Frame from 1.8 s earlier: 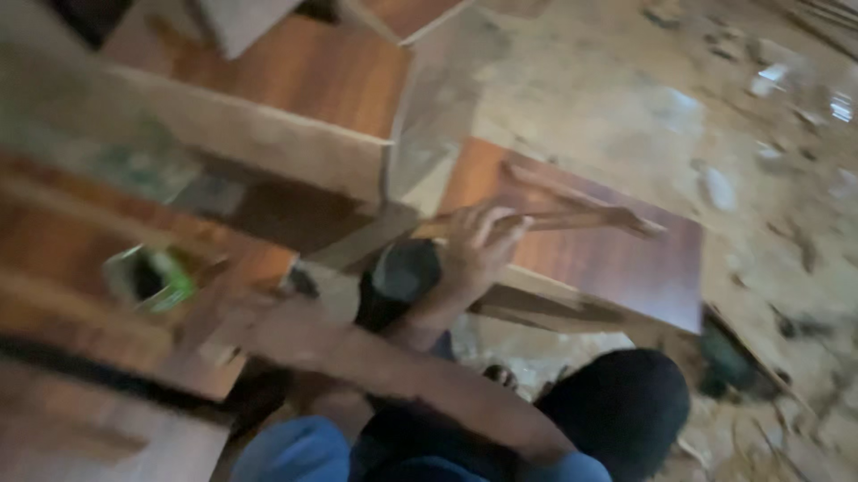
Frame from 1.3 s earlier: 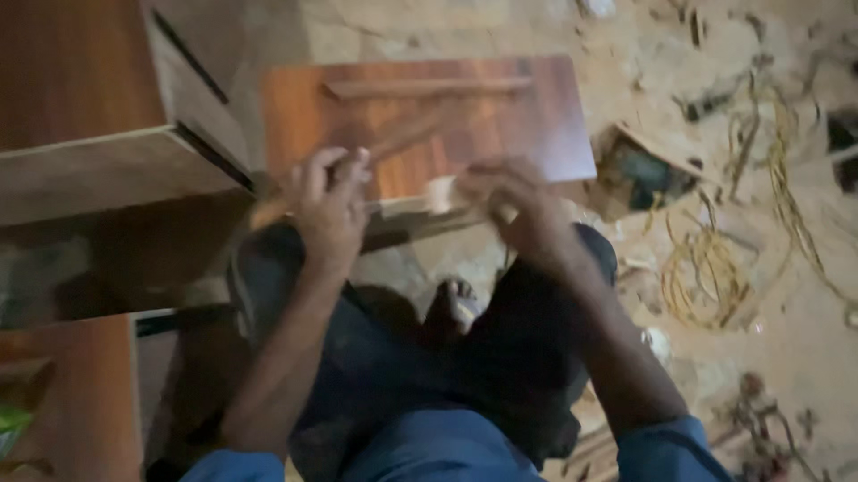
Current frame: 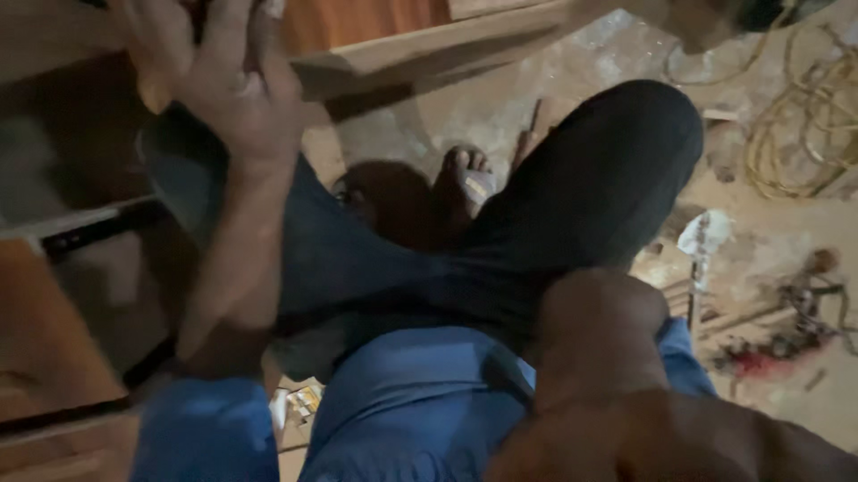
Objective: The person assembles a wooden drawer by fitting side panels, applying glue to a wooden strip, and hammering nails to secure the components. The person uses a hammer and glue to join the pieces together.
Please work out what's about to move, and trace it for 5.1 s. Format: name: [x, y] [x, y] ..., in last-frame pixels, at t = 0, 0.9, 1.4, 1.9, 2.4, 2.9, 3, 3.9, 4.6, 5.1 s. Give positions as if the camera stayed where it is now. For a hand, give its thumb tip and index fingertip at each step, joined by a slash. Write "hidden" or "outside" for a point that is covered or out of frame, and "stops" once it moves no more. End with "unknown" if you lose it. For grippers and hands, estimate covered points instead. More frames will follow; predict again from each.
long beveled wooden strip: [248, 13] [331, 15] outside outside outside outside outside outside outside outside
small pale wooden block: [489, 7] [489, 7] [489, 7] [511, 7] [505, 5] [510, 9] [510, 9] [510, 9] [522, 13] [529, 12]
left hand: [277, 3]/outside [316, 32]/[312, 3] outside outside outside outside outside outside outside outside
right hand: outside [748, 41]/[751, 17] outside [494, 57]/[480, 21] [495, 48]/[492, 13] [597, 18]/outside [598, 8]/outside [508, 78]/[510, 60] [534, 45]/[517, 10] [535, 37]/[522, 14]

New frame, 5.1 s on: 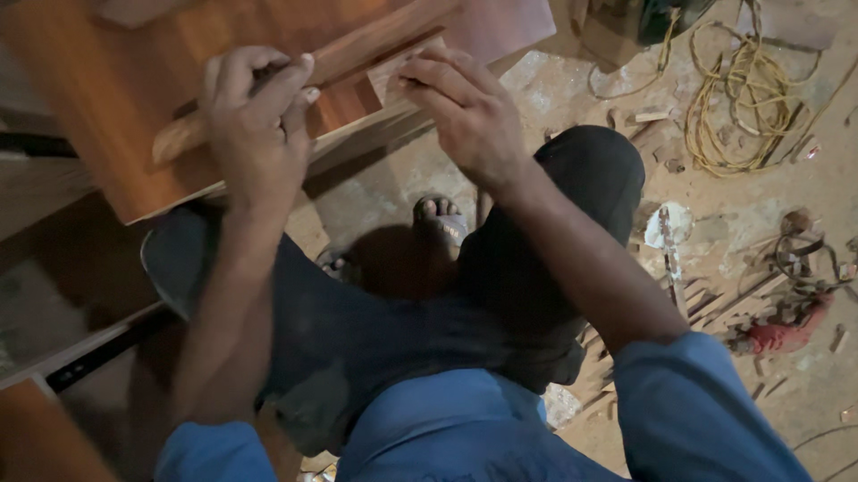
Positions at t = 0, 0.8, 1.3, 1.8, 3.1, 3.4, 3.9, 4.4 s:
long beveled wooden strip: [306, 74] [318, 73] [314, 74] [304, 77] [300, 54] [301, 57] [316, 60] [321, 78]
small pale wooden block: [406, 74] [408, 71] [408, 72] [405, 71] [404, 45] [404, 46] [420, 53] [421, 69]
left hand: [296, 91]/[305, 72] [315, 89]/[318, 75] [316, 93]/[318, 75] [312, 93]/[311, 69] [311, 66]/[311, 51] [306, 64]/[311, 55] [348, 73]/[347, 44] [416, 102]/[412, 53]
right hand: [420, 90]/[401, 78] [416, 96]/[405, 81] [423, 101]/[409, 80] [423, 96]/[402, 79] [410, 62]/[402, 68] [412, 64]/[403, 67] [428, 86]/[415, 64] outside/[602, 6]

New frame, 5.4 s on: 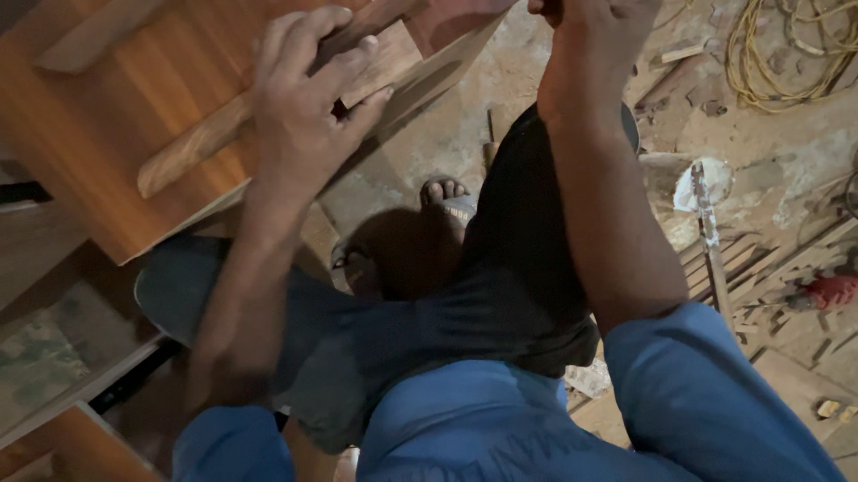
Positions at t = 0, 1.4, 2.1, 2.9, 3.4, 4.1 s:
long beveled wooden strip: [284, 88] [243, 81] [226, 98] [247, 82] [264, 23] [321, 36]
small pale wooden block: [381, 64] [356, 36] [350, 45] [367, 33] outside [402, 22]
left hand: [380, 96]/[366, 56] [380, 71]/[360, 30] [357, 86]/[336, 47] [362, 62]/[354, 31] [389, 19]/outside [48, 415]/[19, 417]
right hand: outside outside outside [434, 167]/[424, 141] [422, 158]/[403, 123] [466, 89]/[455, 65]

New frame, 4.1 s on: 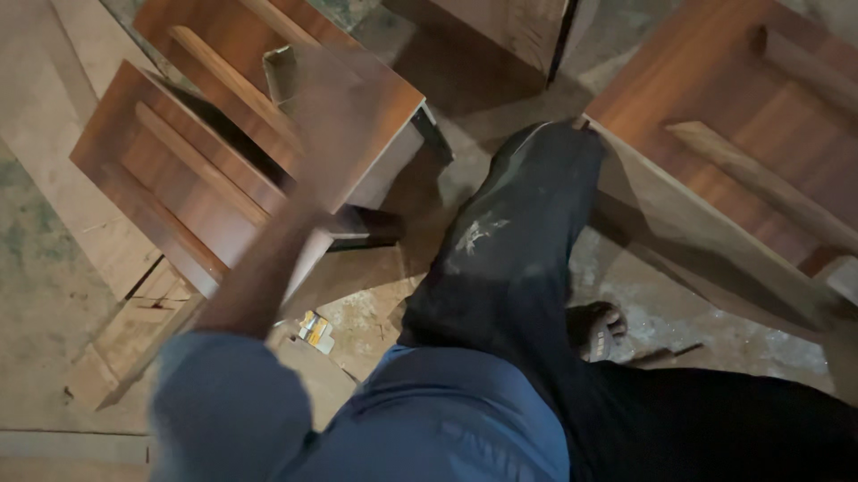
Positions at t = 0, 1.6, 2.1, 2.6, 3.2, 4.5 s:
wooden-handled claw hammer: hidden hidden [772, 461] [755, 409] [767, 412] [824, 452]
right hand: [740, 348]/[750, 331] [582, 406]/[589, 405] [693, 470]/[707, 473] [722, 462]/[760, 472] [721, 459]/[760, 471] [743, 481]/outside

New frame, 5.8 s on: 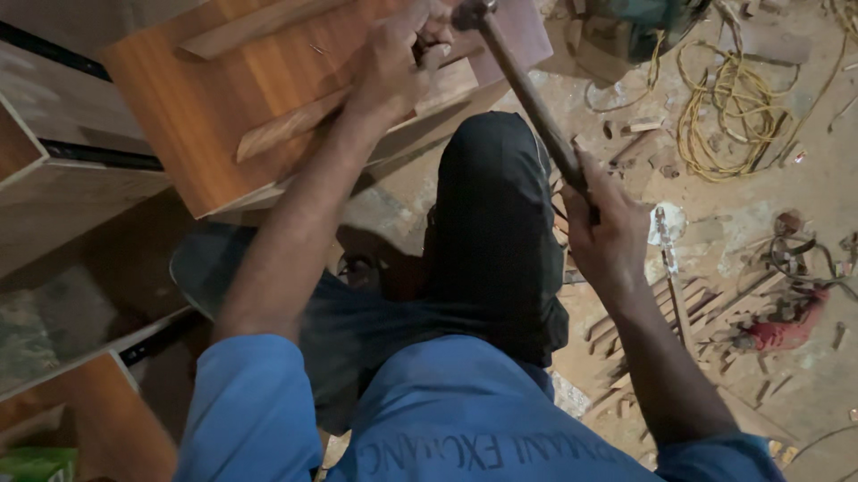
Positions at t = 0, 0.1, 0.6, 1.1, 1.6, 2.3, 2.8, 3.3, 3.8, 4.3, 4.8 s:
long beveled wooden strip: [357, 94] [355, 95] [356, 96] [357, 99] [357, 102] [354, 97] [347, 95] [337, 94] [325, 85] [337, 107] [340, 106]
small pale wooden block: [446, 86] [446, 86] [446, 86] [446, 86] [446, 86] [451, 85] [449, 84] [446, 76] [385, 86] [423, 101] [430, 102]
wooden-handled claw hammer: [527, 96] [527, 97] [524, 99] [537, 87] [527, 105] [563, 131] [564, 124] [559, 108] [502, 89] [525, 108] [531, 119]
left hand: [452, 42]/[449, 18] [451, 40]/[448, 17] [452, 47]/outside [450, 48]/[440, 13] [444, 48]/[439, 22] [439, 97]/[440, 69] [441, 99]/[438, 69] [446, 100]/[432, 79] [428, 81]/[419, 64] [438, 117]/[431, 89] [436, 111]/[430, 88]
right hand: [569, 188]/[583, 151] [567, 188]/[581, 149] [568, 187]/[577, 145] [577, 192]/[587, 148] [573, 204]/[578, 160] [553, 234]/[578, 195] [556, 231]/[581, 189] [568, 215]/[589, 171] [550, 185]/[545, 148] [562, 205]/[569, 167] [564, 207]/[573, 166]

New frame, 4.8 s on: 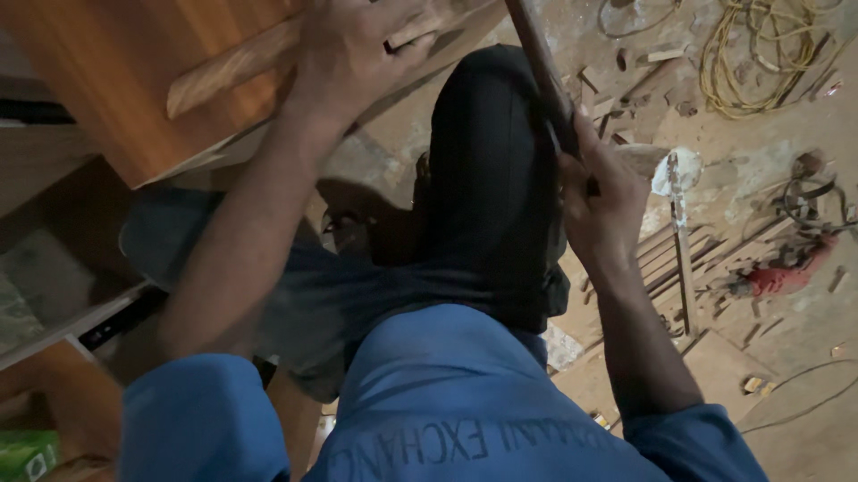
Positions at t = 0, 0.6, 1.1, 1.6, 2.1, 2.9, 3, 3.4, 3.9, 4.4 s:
long beveled wooden strip: [306, 32] [299, 36] [305, 42] [308, 46] [311, 38] [310, 29] [306, 29] [302, 25] [295, 18] [282, 15]
small pale wooden block: [418, 24] [426, 18] [434, 25] [434, 23] [432, 18] [435, 6] [433, 6] [426, 12] [420, 11] hidden
wooden-handled claw hammer: [536, 54] [553, 43] [671, 50] [550, 46] [520, 44] [530, 57] [534, 61] [567, 69] [552, 70] [541, 70]
left hand: [424, 42]/[417, 11] [428, 50]/[413, 22] [436, 50]/[425, 21] [428, 42]/[425, 18] [430, 40]/[421, 13] [429, 43]/[420, 7] [431, 42]/[419, 10] [424, 27]/[418, 11] [424, 27]/outside [406, 13]/[382, 21]
right hand: [568, 160]/[582, 113] [580, 152]/[599, 112] [601, 152]/[628, 105] [579, 152]/[587, 110] [571, 146]/[578, 105] [554, 180]/[572, 126] [549, 185]/[574, 135] [555, 182]/[587, 134] [547, 179]/[579, 129] [548, 173]/[573, 123]

